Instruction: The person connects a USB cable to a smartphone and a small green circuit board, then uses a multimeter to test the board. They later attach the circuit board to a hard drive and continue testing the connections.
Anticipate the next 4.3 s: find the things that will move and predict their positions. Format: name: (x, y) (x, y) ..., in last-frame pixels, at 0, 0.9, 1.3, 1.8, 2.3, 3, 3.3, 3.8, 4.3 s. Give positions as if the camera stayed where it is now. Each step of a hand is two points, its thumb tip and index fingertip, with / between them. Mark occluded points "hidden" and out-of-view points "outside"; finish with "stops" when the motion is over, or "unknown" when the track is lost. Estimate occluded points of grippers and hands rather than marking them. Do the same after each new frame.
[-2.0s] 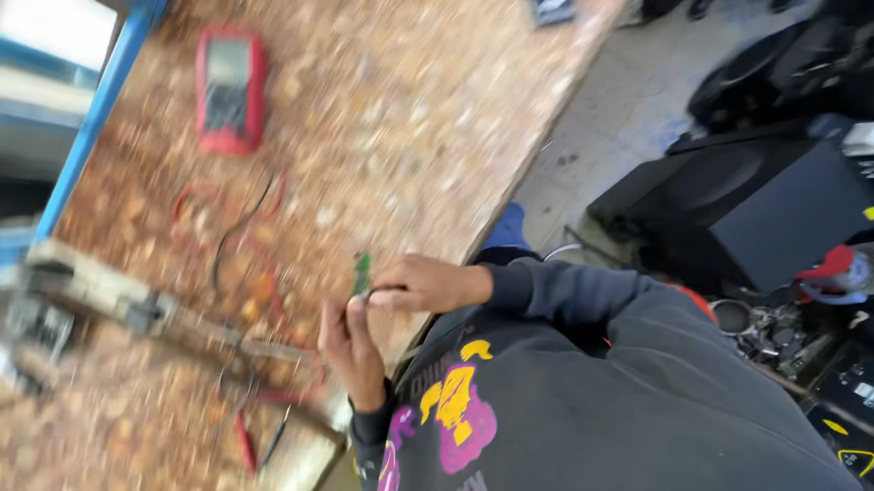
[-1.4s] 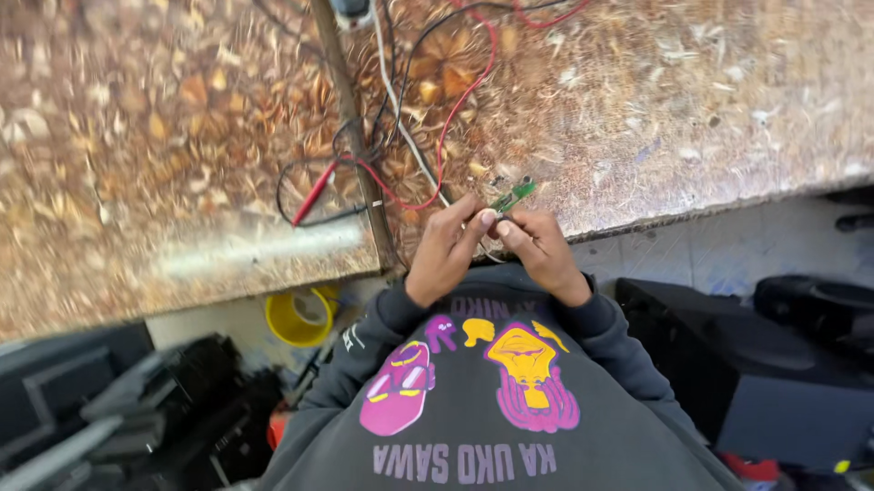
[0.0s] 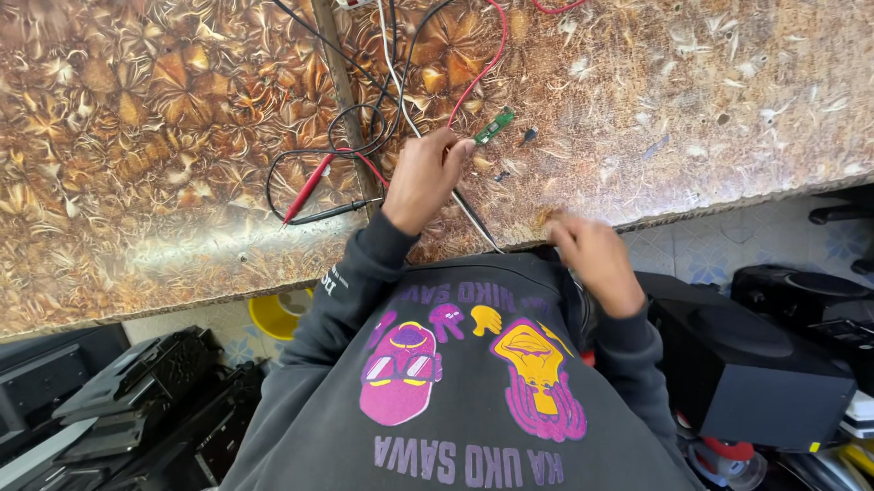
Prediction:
white USB cable: (471, 218) (496, 229) (494, 238) (477, 240) (478, 228) (485, 228) (489, 237) (520, 270) (507, 258)
smartphone with lit screen: hidden hidden hidden hidden hidden hidden hidden (762, 296) (616, 153)
left hand: (472, 151)/(462, 163) (489, 240)/(486, 234) (477, 243)/(474, 237) (470, 247)/(469, 243) (473, 232)/(474, 228) (477, 234)/(473, 233) (476, 245)/(472, 241) (486, 265)/(479, 264) (461, 260)/(458, 254)
right hand: (547, 232)/(563, 260) (518, 267)/(522, 271) (573, 300)/(558, 303) (554, 253)/(550, 240) (567, 228)/(562, 219) (535, 221)/(540, 203) (568, 206)/(565, 202) (722, 327)/(725, 319) (630, 196)/(626, 184)

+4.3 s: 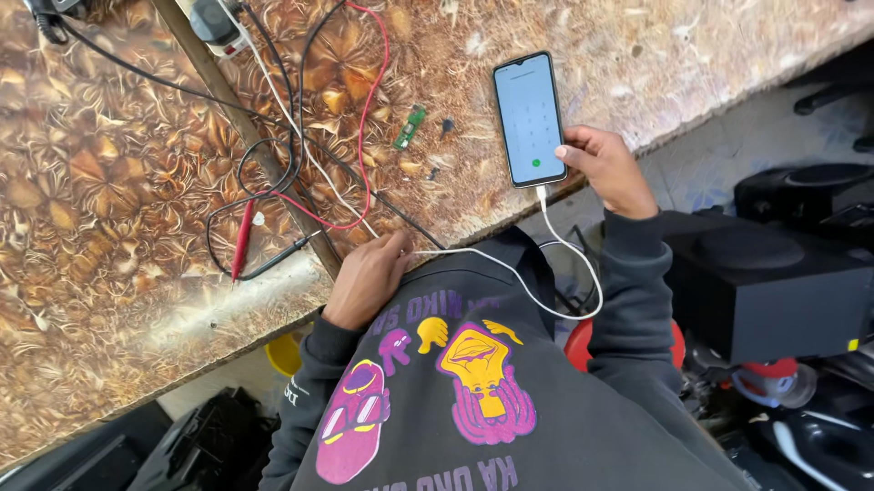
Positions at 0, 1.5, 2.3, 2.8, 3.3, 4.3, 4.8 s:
small green circuit board: (410, 128) (410, 128) (410, 128) (410, 128) (410, 128) (416, 127) (424, 152)
white USB cable: (462, 251) (458, 228) (457, 233) (457, 234) (451, 237) (411, 249) (390, 260)
smartphone with lit screen: (530, 119) (523, 96) stops
left hand: (411, 268)/(406, 262) (412, 247)/(407, 244) (414, 251)/(408, 244) (412, 252)/(409, 244) (413, 256)/(407, 244) (411, 150)/(398, 147) (407, 186)/(411, 172)
right hand: (559, 156)/(554, 145) (531, 183)/(556, 182) (552, 166)/(562, 163) (555, 169)/(563, 166) (553, 185)/(554, 179) (464, 189)/(460, 175) (442, 211)/(440, 206)

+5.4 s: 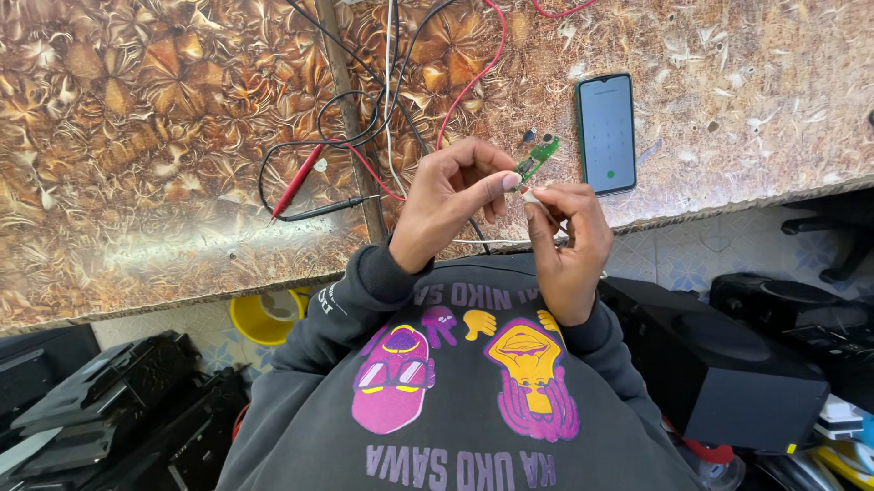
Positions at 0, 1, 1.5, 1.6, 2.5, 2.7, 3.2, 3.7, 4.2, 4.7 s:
small green circuit board: (537, 160) (534, 160) (534, 160) (534, 160) (499, 125) (489, 123) (482, 128) stops
white USB cable: (478, 241) (481, 239) (480, 241) (480, 240) (469, 241) (470, 239) (465, 239) (451, 241) stops
left hand: (514, 187)/(514, 174) (512, 187)/(513, 174) (512, 185)/(513, 173) (513, 186)/(512, 173) (488, 137)/(486, 132) (474, 136)/(472, 132) (463, 154)/(461, 147) (380, 160)/(392, 145) (369, 155)/(373, 151) (289, 187)/(286, 186)
right hand: (535, 208)/(539, 201) (527, 207)/(530, 197) (527, 206)/(530, 196) (526, 204)/(530, 194) (508, 202)/(513, 183) (502, 205)/(512, 182) (515, 196)/(522, 168) (607, 172)/(609, 148) (620, 118)/(627, 90) (519, 214)/(507, 189)

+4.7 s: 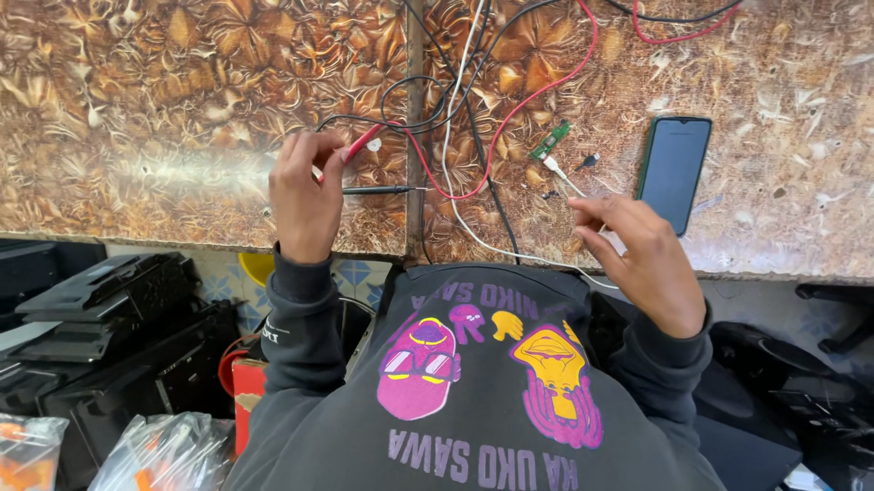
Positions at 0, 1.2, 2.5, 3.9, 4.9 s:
red multimeter probe: (352, 149) (277, 188) (325, 146) (518, 149) (489, 150)
black multimeter probe: (374, 190) (440, 255) (849, 216) (619, 144) (603, 155)
left hand: (347, 157)/(343, 155) (282, 192)/(300, 187) (310, 124)/(332, 144) (534, 155)/(549, 111) (509, 165)/(515, 156)
right hand: (576, 240)/(571, 212) (477, 235)/(471, 222) (824, 186)/(819, 205) (583, 142)/(582, 139) (555, 156)/(559, 157)

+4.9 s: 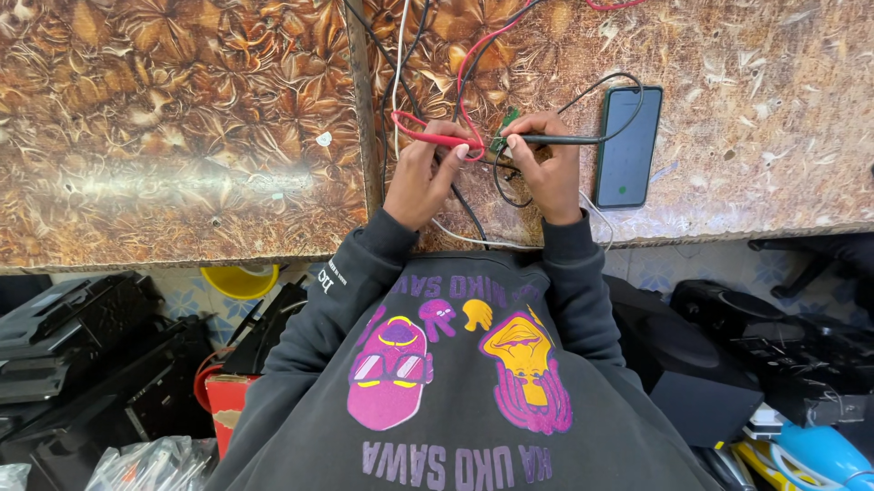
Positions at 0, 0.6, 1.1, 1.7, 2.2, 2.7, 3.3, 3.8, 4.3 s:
red multimeter probe: (445, 140) (446, 138) (446, 140) (449, 140) (448, 137) (467, 136) stops
black multimeter probe: (557, 139) (556, 139) (554, 140) (555, 139) (624, 116) (646, 84) (670, 51) (619, 78) (640, 68)
left hand: (467, 154)/(472, 144) (467, 151)/(472, 144) (469, 154)/(474, 144) (470, 153)/(476, 146) (469, 153)/(475, 145) (481, 152)/(487, 145) (483, 155)/(487, 150) stops
right hand: (512, 141)/(516, 141) (511, 143)/(516, 145) (511, 144)/(517, 144) (510, 144)/(515, 146) (584, 106)/(570, 113) unknown

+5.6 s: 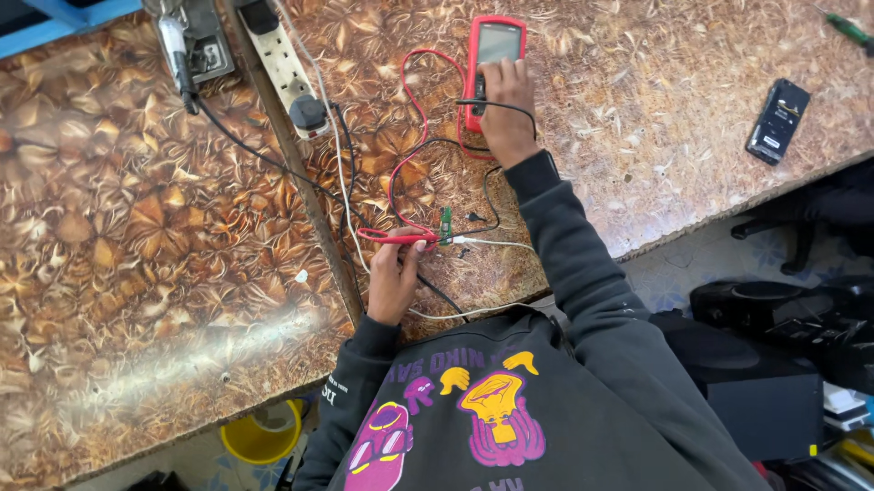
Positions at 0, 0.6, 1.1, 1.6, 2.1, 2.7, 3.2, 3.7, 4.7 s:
red multimeter probe: (404, 239) (397, 239) (396, 244) (407, 240) (406, 242) (375, 253) (391, 257) stops
black multimeter probe: (475, 102) (483, 107) (453, 126) (443, 149) (450, 150) (525, 261) (483, 246) (478, 240) (475, 242)
red digital multimeter: (494, 74) (532, 82) (508, 102) (495, 105) (480, 108) (472, 142) stops
left hand: (421, 250)/(425, 245) (412, 252)/(411, 248) (406, 250)/(400, 247) (421, 255)/(414, 245) (420, 250)/(426, 245) (389, 259)/(394, 249) (412, 264)/(414, 255) stops
right hand: (488, 97)/(481, 80) (493, 77)/(490, 78) (476, 108)/(475, 98) (463, 140)/(458, 131) (465, 145)/(460, 119) (525, 252)/(490, 240) (463, 246)/(461, 235) (455, 250)/(449, 244) (450, 252)/(445, 245)

